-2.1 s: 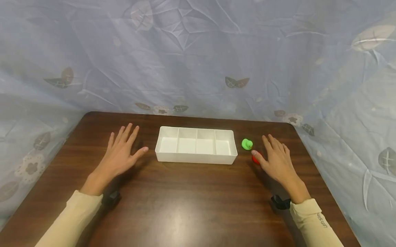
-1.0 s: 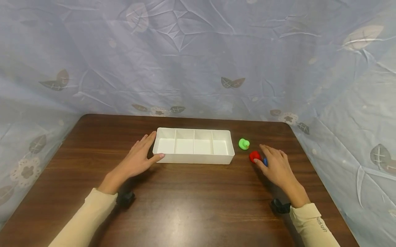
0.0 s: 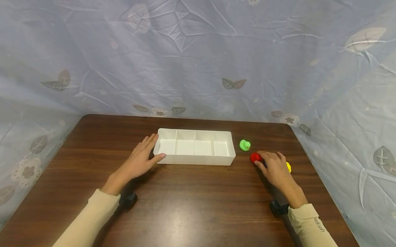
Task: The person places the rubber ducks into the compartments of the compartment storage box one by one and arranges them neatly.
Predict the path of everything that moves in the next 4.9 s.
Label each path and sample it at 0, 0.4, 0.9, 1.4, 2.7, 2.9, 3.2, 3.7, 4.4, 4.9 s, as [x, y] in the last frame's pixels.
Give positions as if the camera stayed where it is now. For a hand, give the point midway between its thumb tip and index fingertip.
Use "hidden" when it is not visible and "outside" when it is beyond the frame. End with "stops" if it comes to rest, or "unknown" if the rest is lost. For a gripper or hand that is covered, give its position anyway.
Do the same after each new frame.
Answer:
red rubber duck: [256, 158] [256, 156] [254, 150] [246, 141] [218, 134] [213, 133] [205, 134] [197, 134] [182, 134] [174, 136]
right hand: [255, 157] [255, 156] [253, 150] [245, 141] [217, 135] [211, 134] [204, 135] [195, 135] [181, 135] [173, 137]

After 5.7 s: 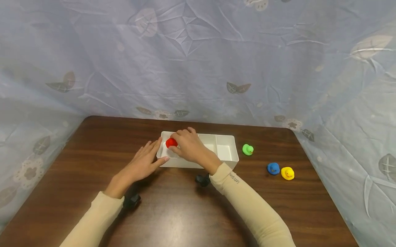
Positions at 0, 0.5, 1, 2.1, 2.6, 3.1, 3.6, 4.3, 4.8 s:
red rubber duck: [171, 143] [170, 151] stops
right hand: [170, 143] [171, 143] [171, 146] [169, 143] [183, 138] [198, 135] [209, 134] [233, 136] [245, 140]

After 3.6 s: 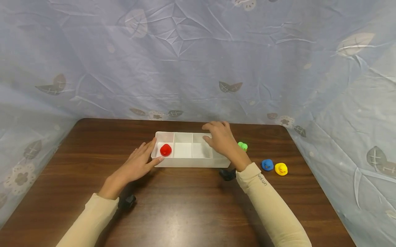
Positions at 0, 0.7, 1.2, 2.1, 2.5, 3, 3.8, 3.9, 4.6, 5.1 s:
green rubber duck: [243, 146] [243, 146] [243, 146] [243, 147] [243, 147] [244, 147] [245, 143] [244, 142] [226, 132] [213, 131]
right hand: [202, 133] [227, 134] [238, 138] [242, 146] [242, 147] [243, 150] [242, 145] [242, 143] [224, 134] [210, 134]

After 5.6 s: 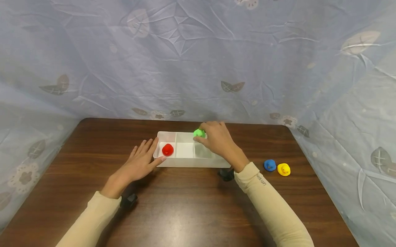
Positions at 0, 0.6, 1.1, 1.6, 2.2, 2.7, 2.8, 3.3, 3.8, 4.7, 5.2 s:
green rubber duck: [199, 134] [188, 139] [184, 143] [181, 145] [182, 147] [180, 153] [181, 153] stops
right hand: [197, 137] [185, 140] [181, 144] [179, 146] [179, 146] [181, 148] [181, 151] [184, 151] [185, 148] [201, 141] [216, 142]

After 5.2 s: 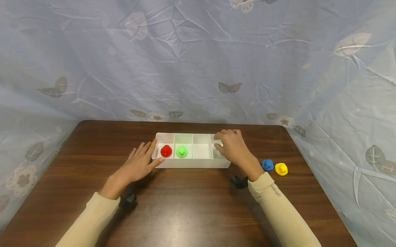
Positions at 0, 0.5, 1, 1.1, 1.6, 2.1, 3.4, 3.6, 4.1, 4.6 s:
blue rubber duck: [267, 165] [267, 165] [267, 165] [267, 165] [267, 165] [266, 164] [262, 155] [260, 151] [249, 144] [241, 139]
right hand: [214, 142] [228, 147] [245, 152] [249, 154] [266, 159] [265, 163] [261, 155] [257, 151] [248, 144] [240, 139]

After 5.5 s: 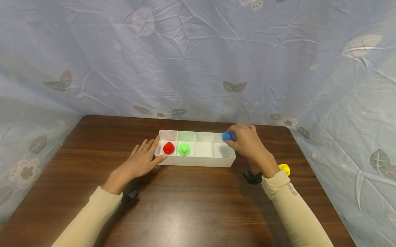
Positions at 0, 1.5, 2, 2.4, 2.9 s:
blue rubber duck: [228, 137] [204, 142] [202, 144] [202, 147] [204, 153]
right hand: [226, 137] [201, 143] [199, 144] [199, 146] [203, 145]

